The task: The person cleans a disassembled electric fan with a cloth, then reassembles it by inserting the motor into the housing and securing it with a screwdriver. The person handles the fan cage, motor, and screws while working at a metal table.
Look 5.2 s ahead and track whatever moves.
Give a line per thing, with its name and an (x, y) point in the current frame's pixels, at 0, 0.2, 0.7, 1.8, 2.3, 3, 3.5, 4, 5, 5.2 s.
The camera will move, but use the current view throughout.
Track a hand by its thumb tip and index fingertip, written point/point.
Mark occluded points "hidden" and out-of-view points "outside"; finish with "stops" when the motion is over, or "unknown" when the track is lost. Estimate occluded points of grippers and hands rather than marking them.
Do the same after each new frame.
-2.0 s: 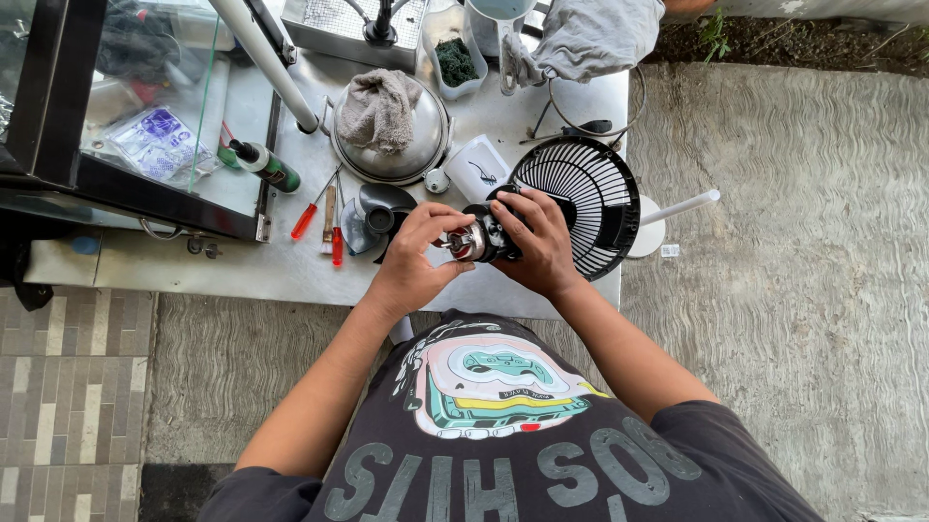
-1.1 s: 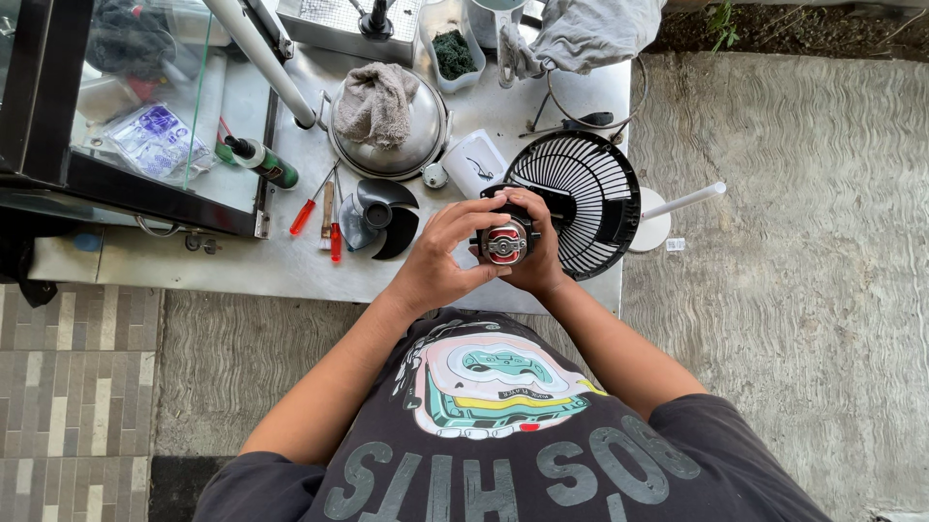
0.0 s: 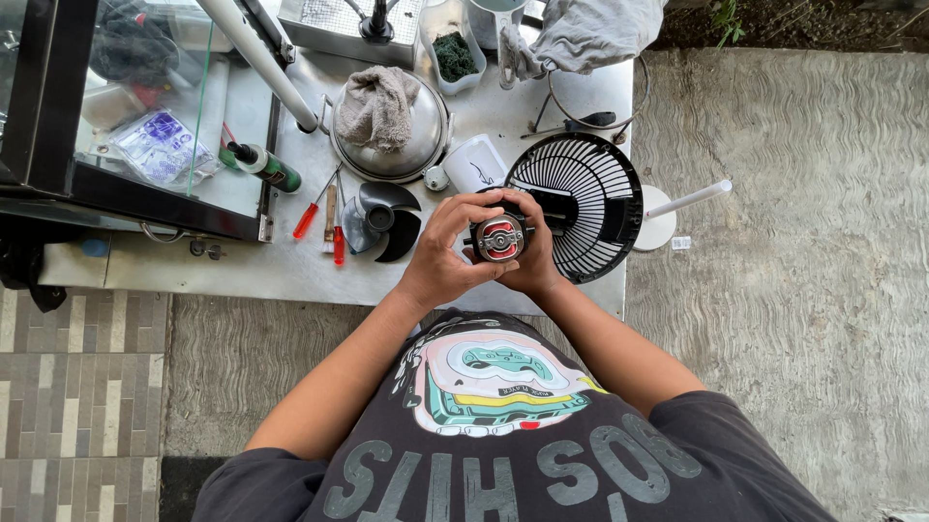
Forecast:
metal fan motor with red windings: (499, 239) (494, 236) (449, 210) (429, 226) hidden hidden hidden hidden hidden hidden
black plastic motor housing: (507, 223) (502, 223) (477, 219) (456, 231) (451, 230) (452, 248) (459, 254) (471, 251) (458, 235) (461, 237)
left hand: (511, 268)/(500, 218) (502, 263)/(494, 213) (456, 228)/(446, 189) (413, 221)/(435, 217) (423, 235)/(443, 242) (424, 245)/(432, 251) (433, 233)/(447, 241) (451, 244)/(449, 234) (445, 228)/(427, 206) (458, 244)/(427, 210)
right hand: (468, 257)/(507, 197) (466, 257)/(501, 198) (462, 254)/(472, 175) (474, 239)/(436, 193) (444, 237)/(452, 208) (469, 267)/(439, 214) (475, 281)/(450, 216) (492, 275)/(474, 210) (480, 269)/(476, 219) (525, 239)/(531, 214)

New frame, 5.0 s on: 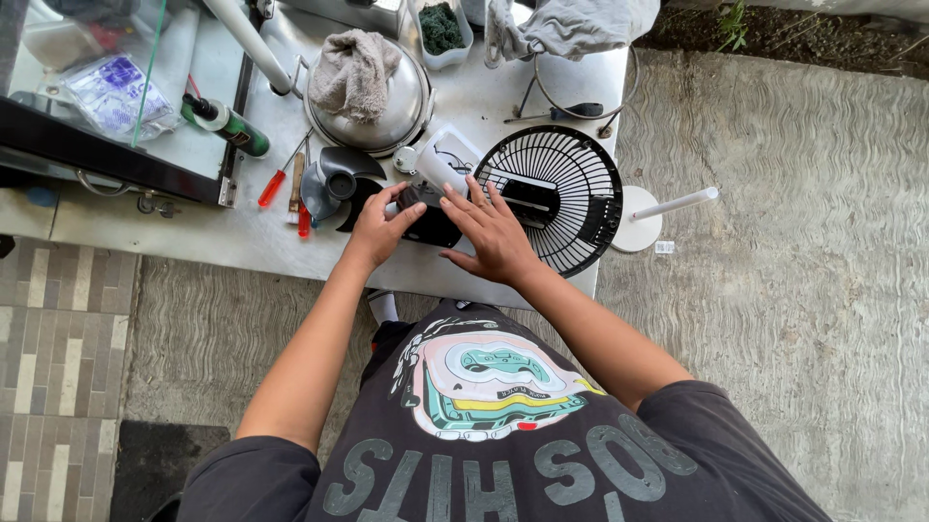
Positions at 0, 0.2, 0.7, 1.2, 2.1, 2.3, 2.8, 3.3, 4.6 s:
black plastic motor housing: (430, 218) (433, 220) (512, 187) stops
left hand: (417, 210)/(402, 186) (428, 227)/(401, 190) (456, 235)/(422, 193) (399, 216)/(387, 220) (112, 19)/outside (117, 26)/outside (92, 2)/outside (267, 144)/(274, 115) (581, 194)/(583, 203)
right hand: (447, 254)/(445, 203) (493, 227)/(500, 202) (581, 186)/(586, 180) (504, 165)/(509, 161) (211, 4)/outside (195, 3)/outside outside (343, 132)/(357, 134) (600, 201)/(613, 177)

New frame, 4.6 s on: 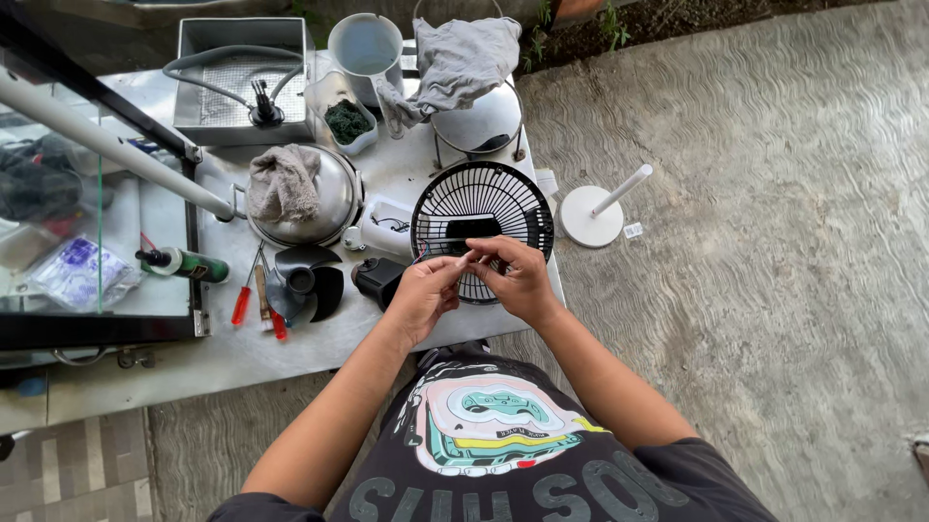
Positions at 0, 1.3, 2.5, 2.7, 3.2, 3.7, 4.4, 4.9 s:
dark-handled screwdriver: (489, 144) (489, 144) (649, 140) (638, 159) (559, 211) (473, 242) (467, 246) (493, 228)
small metal screw: (466, 258) hidden (537, 189) (522, 200) (454, 238) (384, 264) (365, 255) (400, 237)
left hand: (460, 260)/(466, 266) (554, 182)/(552, 188) (531, 192)/(531, 193) (518, 203)/(521, 206) (446, 241)/(449, 245) (374, 266)/(378, 269) (362, 264)/(368, 254) (355, 301)/(364, 282)
right hand: (471, 265)/(469, 242) (558, 133)/(551, 117) (629, 143)/(631, 157) (623, 160)/(602, 165) (547, 204)/(539, 209) (472, 234)/(467, 238) (450, 244)/(444, 238) (474, 226)/(467, 222)

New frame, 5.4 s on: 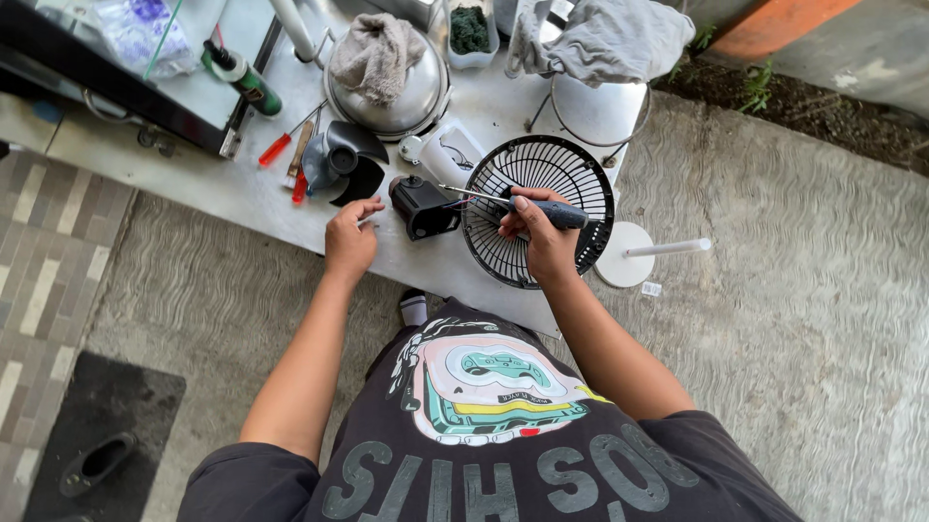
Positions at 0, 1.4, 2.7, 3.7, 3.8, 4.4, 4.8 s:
black plastic motor housing: (425, 207) (433, 194) (414, 204) (400, 197) stops
dark-handled screwdriver: (549, 212) (568, 206) (461, 207) (422, 178) (418, 179) (403, 166) (373, 159)
left hand: (365, 223)/(378, 206) (423, 179)/(419, 178) (399, 178)/(403, 183) (394, 171)/(397, 180) (394, 170)/(396, 180) (390, 163)/(394, 182) (389, 162)/(392, 185)
right hand: (521, 201)/(517, 195) (542, 193)/(537, 186) (430, 201)/(435, 194) (394, 177)/(405, 171) (391, 178)/(403, 171) (382, 182)/(400, 128) (364, 169)/(354, 124)

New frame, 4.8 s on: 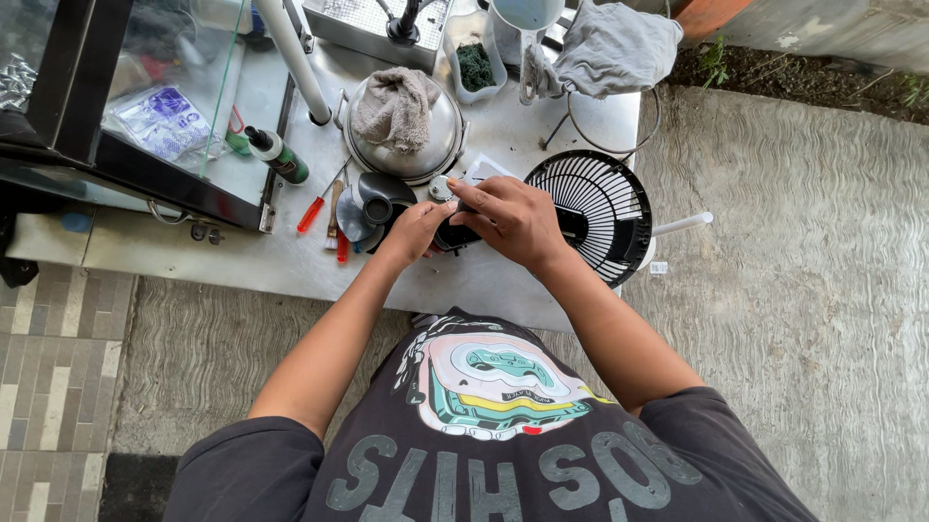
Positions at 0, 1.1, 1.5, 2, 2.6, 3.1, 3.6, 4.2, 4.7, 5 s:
right hand: (457, 219)/(449, 180) (468, 212)/(457, 183) (458, 220)/(448, 194) (475, 219)/(460, 191) (465, 220)/(457, 183) (460, 229)/(454, 202) (477, 221)/(483, 216) (481, 232)/(477, 210) (456, 234)/(473, 194) (463, 226)/(463, 218)

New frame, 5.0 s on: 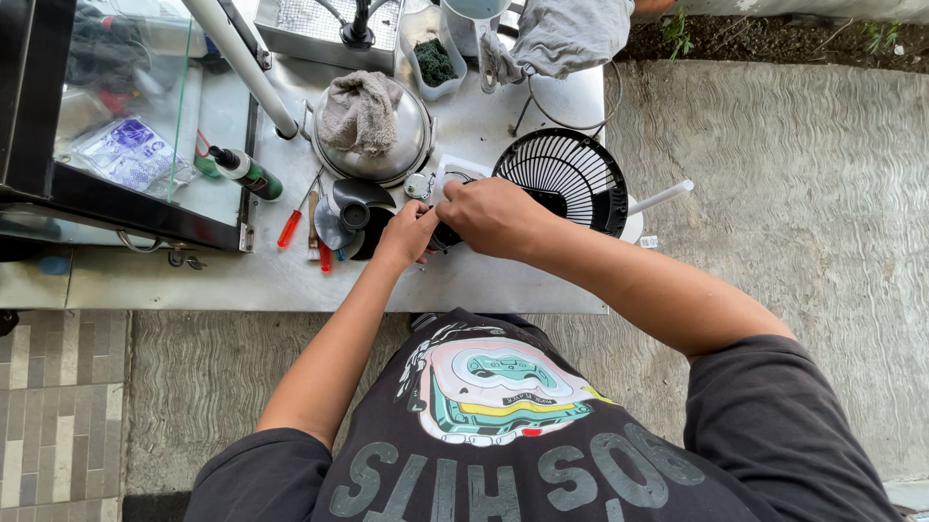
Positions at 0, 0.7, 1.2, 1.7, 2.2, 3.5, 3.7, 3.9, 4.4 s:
left hand: (444, 208)/(433, 220) (443, 204)/(432, 219) (440, 211)/(429, 204) (441, 224)/(440, 216) (418, 231)/(427, 211) (451, 257)/(441, 216) stops
right hand: (457, 222)/(456, 214) (457, 218)/(466, 208) (464, 225)/(457, 214) (455, 232)/(463, 221) (450, 231)/(457, 213) (453, 225)/(461, 204) (447, 217)/(479, 202) (464, 218)/(452, 196) (451, 231)/(464, 206)

